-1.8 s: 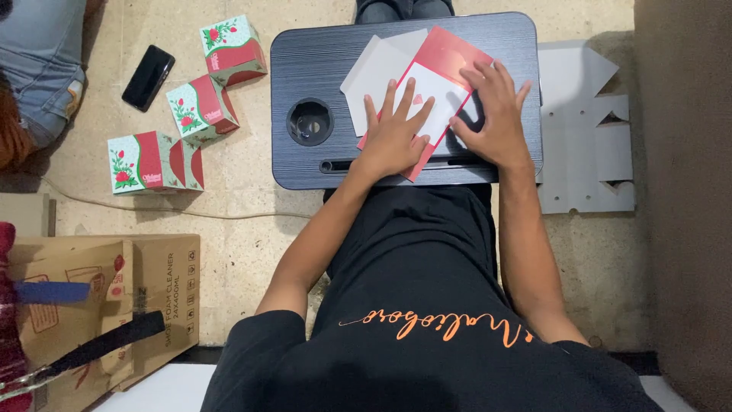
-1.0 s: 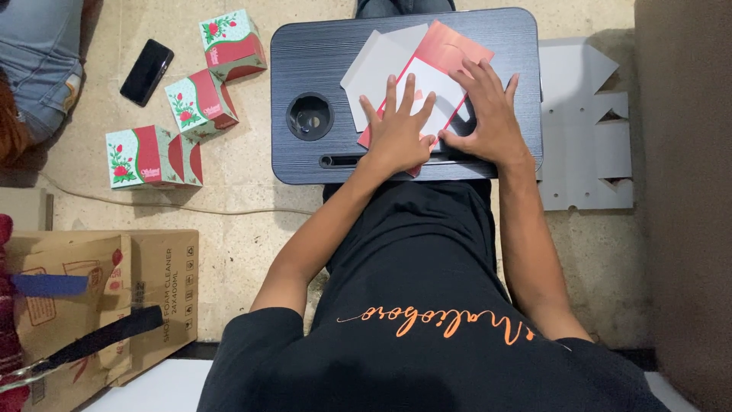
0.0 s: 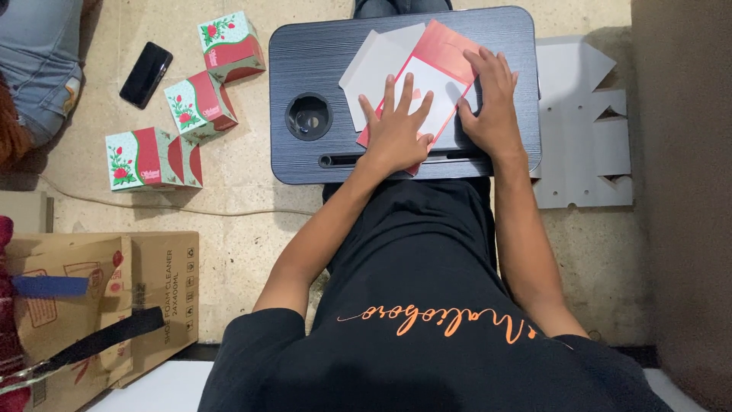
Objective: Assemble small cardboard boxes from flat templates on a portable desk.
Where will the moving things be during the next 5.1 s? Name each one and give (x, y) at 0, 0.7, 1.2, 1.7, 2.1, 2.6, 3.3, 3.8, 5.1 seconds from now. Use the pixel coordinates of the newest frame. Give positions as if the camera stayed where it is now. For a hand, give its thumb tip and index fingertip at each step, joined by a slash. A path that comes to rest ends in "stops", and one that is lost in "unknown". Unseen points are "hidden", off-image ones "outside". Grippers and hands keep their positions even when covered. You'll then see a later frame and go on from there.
flat floral cardboard box template: (412, 92) (411, 93) (410, 93) (409, 93) (409, 93) (412, 89) (475, 59) (443, 87) (400, 93)
left hand: (430, 138)/(431, 93) (430, 137)/(430, 93) (429, 138)/(430, 95) (423, 137)/(429, 93) (423, 130)/(430, 103) (430, 125)/(408, 73) (407, 95)/(442, 88) (355, 101)/(374, 107) (411, 116)/(400, 78)
right hand: (465, 102)/(464, 54) (474, 79)/(476, 48) (471, 95)/(462, 60) (450, 136)/(428, 93) (433, 147)/(417, 102) (422, 152)/(418, 101) (568, 105)/(529, 79) (492, 113)/(517, 85) (432, 113)/(457, 76)

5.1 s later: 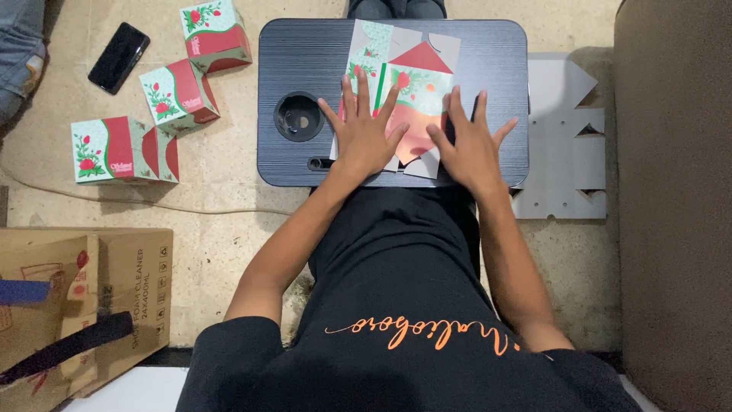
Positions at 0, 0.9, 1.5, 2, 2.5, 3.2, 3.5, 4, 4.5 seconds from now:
flat floral cardboard box template: (398, 101) (405, 103) outside (411, 62) (408, 75) (407, 76) (407, 77) (409, 78) (413, 78)
left hand: (407, 124)/(397, 85) (419, 128)/(391, 91) (386, 19)/outside (391, 158)/(407, 156) (413, 163)/(402, 161) (412, 165)/(433, 126) (410, 168)/(434, 139) (414, 162)/(430, 141) (437, 154)/(432, 137)
right hand: (431, 125)/(456, 88) (423, 154)/(448, 110) (433, 143)/(463, 105) (458, 138)/(461, 134) (454, 137)/(455, 137) (435, 145)/(443, 140) (434, 146)/(442, 139) (433, 155)/(438, 135) (435, 165)/(439, 132)

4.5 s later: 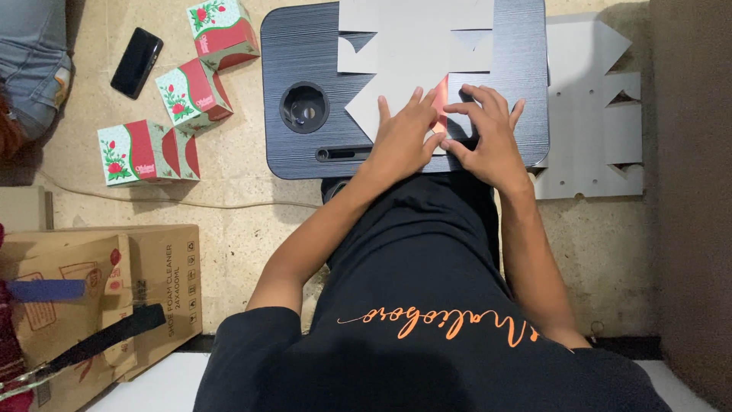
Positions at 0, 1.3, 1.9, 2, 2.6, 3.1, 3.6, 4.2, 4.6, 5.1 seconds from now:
left hand: (444, 136)/(439, 118) (447, 142)/(437, 123) (441, 140)/(434, 128) (442, 141)/(436, 125) (447, 144)/(440, 99) (427, 146)/(433, 112) (417, 133)/(439, 91) (416, 124)/(431, 115) (420, 118)/(433, 71) (424, 121)/(434, 72)
right hand: (442, 147)/(444, 113) (450, 129)/(444, 124) (447, 103)/(440, 94) (448, 94)/(442, 86) (448, 88)/(441, 83) (452, 89)/(485, 43) (431, 104)/(472, 44) (436, 110)/(454, 48) (433, 110)/(465, 46) (426, 111)/(477, 25)

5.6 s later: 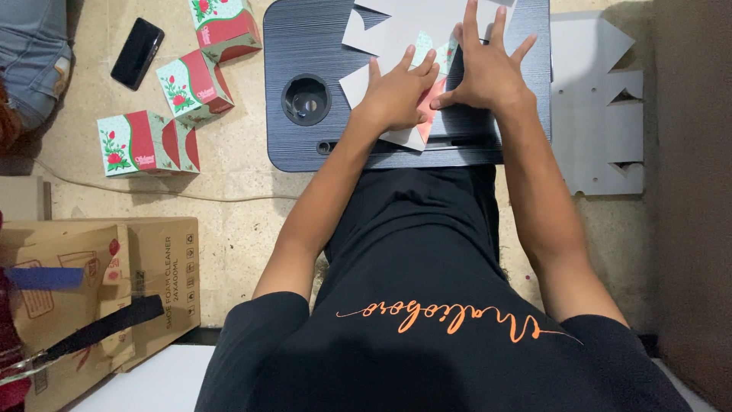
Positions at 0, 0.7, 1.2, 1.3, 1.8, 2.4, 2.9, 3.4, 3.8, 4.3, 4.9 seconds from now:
left hand: (425, 118)/(436, 67) (426, 121)/(436, 69) (421, 117)/(435, 70) (420, 117)/(435, 69) (423, 118)/(435, 68) (423, 120)/(434, 69) (426, 126)/(435, 68) (429, 132)/(433, 68) (431, 111)/(434, 66) (434, 109)/(433, 68) (442, 123)/(433, 69)
right hand: (428, 104)/outside (437, 115)/(448, 49) (424, 134)/(444, 79) (427, 136)/(442, 87) (424, 132)/(449, 88) (422, 135)/(456, 71) (415, 138)/(462, 44) (423, 142)/(439, 30) (419, 133)/(438, 62) (426, 137)/(435, 94) (425, 147)/(445, 44)

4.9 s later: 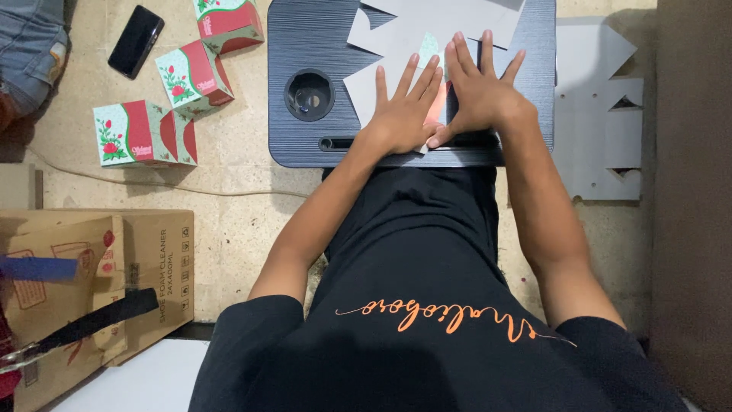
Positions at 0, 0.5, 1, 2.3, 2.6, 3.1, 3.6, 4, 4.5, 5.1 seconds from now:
flat floral cardboard box template: (429, 51) (428, 67) (410, 88) (426, 78) (425, 78) (425, 77) (426, 74) (422, 67) stops
left hand: (446, 124)/(438, 69) (391, 161)/(419, 99) (455, 176)/(460, 110) (461, 149)/(444, 95) (459, 148)/(446, 95) (450, 151)/(452, 95) (449, 119)/(449, 96) (432, 80)/(424, 66) (420, 84)/(446, 73) (438, 92)/(451, 58)
right hand: (428, 148)/(452, 44) (411, 147)/(436, 82) (411, 142)/(415, 105) (493, 105)/(494, 75) (496, 103)/(494, 74) (495, 102)/(496, 76) (506, 100)/(507, 65) (500, 90)/(513, 59) (470, 86)/(509, 57) (434, 110)/(511, 47)

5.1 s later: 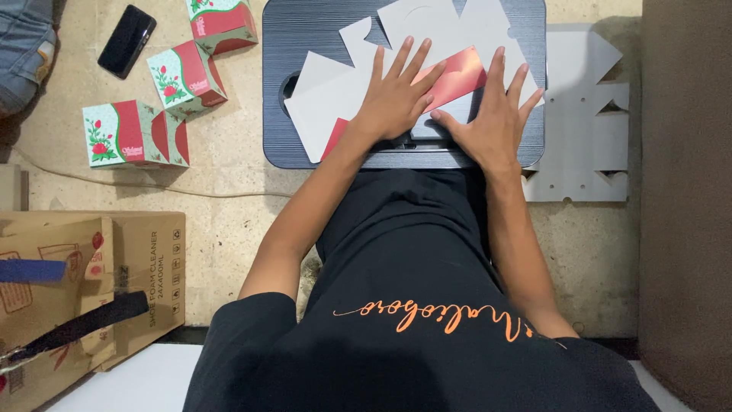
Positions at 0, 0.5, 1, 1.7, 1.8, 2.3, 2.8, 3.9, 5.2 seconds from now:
flat floral cardboard box template: (412, 73) (411, 73) (410, 74) (409, 75) (410, 75) (413, 76) (420, 71) (416, 72) (392, 70)
left hand: (432, 96)/(445, 62) (438, 104)/(443, 63) (435, 105)/(444, 62) (446, 99)/(442, 59) (451, 99)/(444, 55) (449, 99)/(446, 54) (432, 90)/(446, 67) (441, 103)/(446, 65) (431, 105)/(419, 88)
right hand: (428, 113)/(503, 53) (433, 102)/(501, 52) (483, 85)/(505, 47) (445, 96)/(487, 46) (451, 95)/(487, 46) (484, 77)/(487, 52) (491, 76)/(494, 49) (446, 97)/(466, 50) (452, 173)/(467, 112)

